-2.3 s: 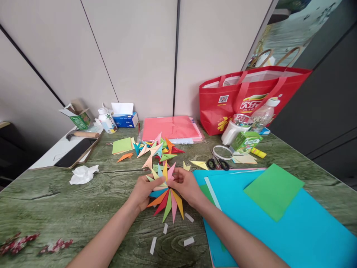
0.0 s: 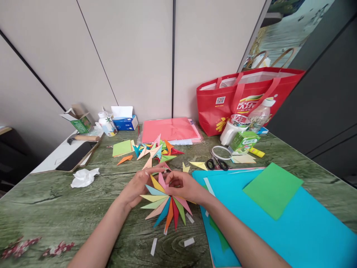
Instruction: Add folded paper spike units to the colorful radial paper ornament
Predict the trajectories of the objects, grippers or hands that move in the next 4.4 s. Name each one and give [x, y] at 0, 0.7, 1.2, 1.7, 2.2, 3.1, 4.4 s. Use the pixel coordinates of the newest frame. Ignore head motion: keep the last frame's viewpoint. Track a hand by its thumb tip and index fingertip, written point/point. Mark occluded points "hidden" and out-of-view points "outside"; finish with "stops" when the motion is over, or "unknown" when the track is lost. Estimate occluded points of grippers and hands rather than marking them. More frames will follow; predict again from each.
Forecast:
colorful radial paper ornament: [170, 196] [169, 193] [170, 196] [170, 192] [172, 188] [175, 186] [176, 197]
small white tape strip: [166, 171] [167, 172] [167, 173] [168, 174] [168, 173] [171, 174] [172, 188]
left hand: [149, 170]/[165, 170] [158, 178]/[165, 175] [160, 177]/[166, 177] [162, 178]/[166, 176] [164, 180]/[167, 182] [167, 184]/[172, 181] [169, 192]/[173, 191]
right hand: [165, 192]/[168, 186] [166, 185]/[171, 178] [169, 182]/[168, 184] [174, 171]/[174, 174] [172, 178]/[169, 177] [172, 176]/[172, 173] [170, 182]/[173, 188]

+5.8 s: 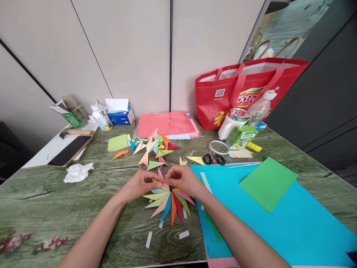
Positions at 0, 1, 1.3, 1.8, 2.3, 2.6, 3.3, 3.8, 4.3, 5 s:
right hand: [167, 182]/[168, 182] [167, 182]/[166, 185] [167, 181]/[169, 188] [166, 181]/[170, 190] [167, 181]/[167, 185] [167, 185]/[166, 187] [168, 183]/[166, 189] stops

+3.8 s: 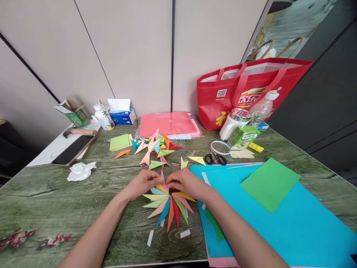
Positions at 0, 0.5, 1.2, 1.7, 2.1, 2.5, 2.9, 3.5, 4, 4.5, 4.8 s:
colorful radial paper ornament: [170, 195] [169, 195] [169, 195] [169, 195] [169, 195] [169, 196] [169, 196] [166, 199] [162, 205] stops
right hand: [169, 184]/[167, 190] [169, 181]/[168, 188] [169, 185]/[167, 190] [169, 183]/[168, 188] [169, 186]/[167, 189] [168, 186]/[168, 188] [168, 188]/[166, 189] [167, 189]/[165, 191] [163, 195]/[161, 197] [163, 197]/[162, 198] [162, 198]/[159, 198]

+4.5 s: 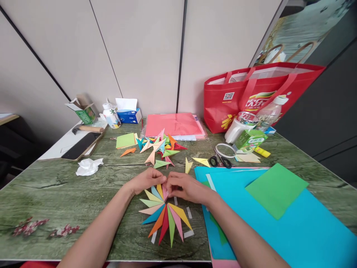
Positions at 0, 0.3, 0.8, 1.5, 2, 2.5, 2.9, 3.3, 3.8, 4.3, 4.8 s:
left hand: [169, 179]/[163, 190] [166, 174]/[165, 189] [166, 172]/[164, 190] stops
right hand: [168, 196]/[168, 196] [168, 196]/[164, 196] [167, 196]/[163, 196] [166, 196]/[164, 197] [168, 190]/[167, 193] [168, 192]/[167, 195] [169, 191]/[168, 194] [170, 192]/[170, 193] [171, 190]/[171, 192] [168, 186]/[173, 188] [179, 171]/[179, 173]

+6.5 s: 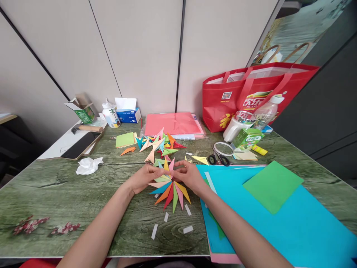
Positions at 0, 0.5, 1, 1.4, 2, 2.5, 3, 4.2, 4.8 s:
green folded paper spike: [168, 152] [168, 152] [168, 151] [177, 154] [184, 166] [186, 158] [184, 155] [181, 158] [176, 164]
left hand: [165, 173]/[170, 174] [167, 174]/[171, 171] [163, 170]/[167, 173] [162, 170]/[167, 172] [161, 167]/[165, 169] [162, 166]/[165, 169] [162, 167]/[165, 169] [162, 167]/[165, 169] [165, 169]/[168, 170]
right hand: [170, 172]/[174, 168] [168, 179]/[170, 166] [175, 155]/[174, 147] [182, 150]/[180, 150] [186, 158]/[182, 148] [184, 154]/[181, 154] [184, 160]/[181, 154] [177, 164]/[178, 166] [175, 163]/[176, 167]

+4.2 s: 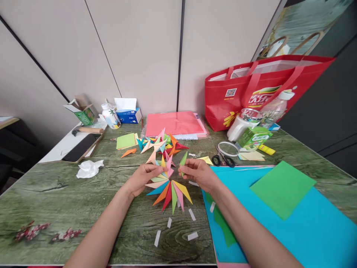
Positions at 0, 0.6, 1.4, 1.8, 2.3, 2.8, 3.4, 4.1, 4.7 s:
green folded paper spike: [184, 162] [178, 167] stops
left hand: [164, 170]/[167, 172] [167, 172]/[170, 173] [168, 174]/[171, 173] [168, 174]/[171, 173] [169, 174]/[172, 173] [169, 175]/[172, 173] [170, 175]/[173, 170] [171, 179]/[173, 176] [171, 177]/[174, 175]
right hand: [180, 167]/[181, 169] [178, 165]/[179, 169] [176, 169]/[177, 170] [175, 171]/[176, 170] [175, 172]/[178, 171] [175, 173]/[177, 171] stops

